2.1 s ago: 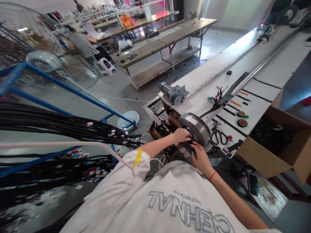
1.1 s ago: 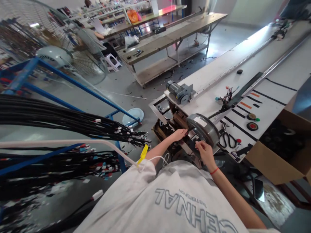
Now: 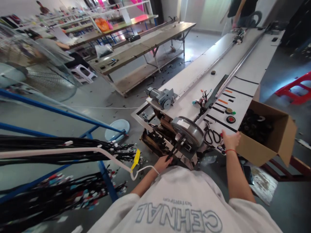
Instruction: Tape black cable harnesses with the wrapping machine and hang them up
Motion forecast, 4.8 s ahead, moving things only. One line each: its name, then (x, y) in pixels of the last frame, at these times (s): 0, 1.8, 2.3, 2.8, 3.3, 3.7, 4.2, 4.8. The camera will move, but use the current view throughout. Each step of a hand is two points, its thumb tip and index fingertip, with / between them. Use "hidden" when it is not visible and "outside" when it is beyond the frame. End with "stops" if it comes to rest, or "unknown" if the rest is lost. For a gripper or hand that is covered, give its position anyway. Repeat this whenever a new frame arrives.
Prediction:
black cable harness: (174, 151) hidden (168, 159) (173, 154) (176, 145) (177, 140) (177, 145) (174, 131)
black scissors: (210, 133) (210, 133) (210, 133) (210, 133) (210, 133) (210, 133) (210, 137) (209, 142)
right hand: (221, 130)/(232, 132) (223, 132)/(232, 136) (222, 132)/(232, 136) (223, 132)/(232, 136) (223, 133)/(233, 136) (201, 115)/(201, 116) (187, 115)/(185, 121) (204, 148)/(203, 147)

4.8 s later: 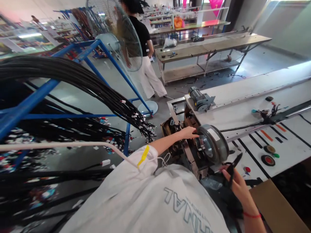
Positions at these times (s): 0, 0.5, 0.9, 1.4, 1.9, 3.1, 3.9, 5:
black cable harness: (198, 137) (195, 133) (203, 143) (206, 151) (194, 149) (197, 152) (197, 146) (188, 152)
black scissors: (232, 168) (209, 165) (236, 167) (234, 162) stops
left hand: (199, 137)/(196, 135) (193, 135)/(191, 129) (201, 143)/(203, 144) (209, 151)/(204, 156) (194, 151)/(193, 150) (199, 150)/(196, 155) (195, 147)/(193, 151) (180, 162)/(179, 162)
right hand: (224, 171)/(222, 170) (210, 156)/(205, 172) (230, 165)/(231, 174) (261, 159)/(262, 159) (273, 157)/(273, 158) (258, 151)/(260, 147) (198, 148)/(201, 147) (245, 165)/(263, 175)

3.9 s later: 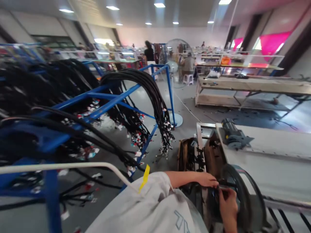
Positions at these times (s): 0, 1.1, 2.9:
black cable harness: (220, 186) (205, 187) (204, 186)
left hand: (216, 185)/(213, 189) (193, 193)/(192, 193) (196, 192)/(193, 190)
right hand: (220, 189)/(224, 190) outside outside

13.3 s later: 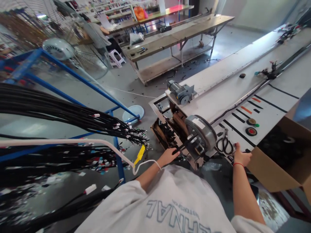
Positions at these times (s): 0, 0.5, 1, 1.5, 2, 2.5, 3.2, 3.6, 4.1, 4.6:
black cable harness: (182, 148) (186, 143) (182, 146) (177, 149) (184, 146) (187, 145) (187, 145) (187, 137) (187, 139) (187, 141)
left hand: (180, 152)/(177, 156) (185, 147)/(184, 149) (177, 157)/(174, 157) (170, 161)/(166, 166) (186, 143)/(189, 151) (196, 147)/(193, 149) (191, 142)/(191, 150) (187, 140)/(185, 147) (187, 142)/(184, 149) (186, 142)/(186, 150)
right hand: (236, 144)/(247, 153) (236, 143)/(247, 152) (239, 143)/(246, 152) (240, 144)/(247, 152) (242, 145)/(246, 151) (243, 145)/(246, 152) (244, 146)/(246, 151) (237, 144)/(246, 151) (239, 144)/(247, 151) (242, 145)/(246, 151)

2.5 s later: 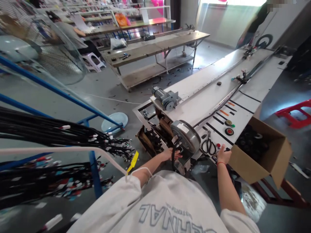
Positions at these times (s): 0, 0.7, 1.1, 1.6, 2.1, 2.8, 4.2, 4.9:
black cable harness: (174, 150) (174, 150) (174, 142) (174, 144) (174, 146) (175, 143) (165, 154) (170, 150)
left hand: (182, 151)/(180, 154) (178, 147)/(178, 155) (173, 145)/(172, 152) (173, 147)/(171, 155) (171, 147)/(172, 155) (176, 143)/(168, 135) (156, 167)/(152, 168) (165, 155)/(164, 160)

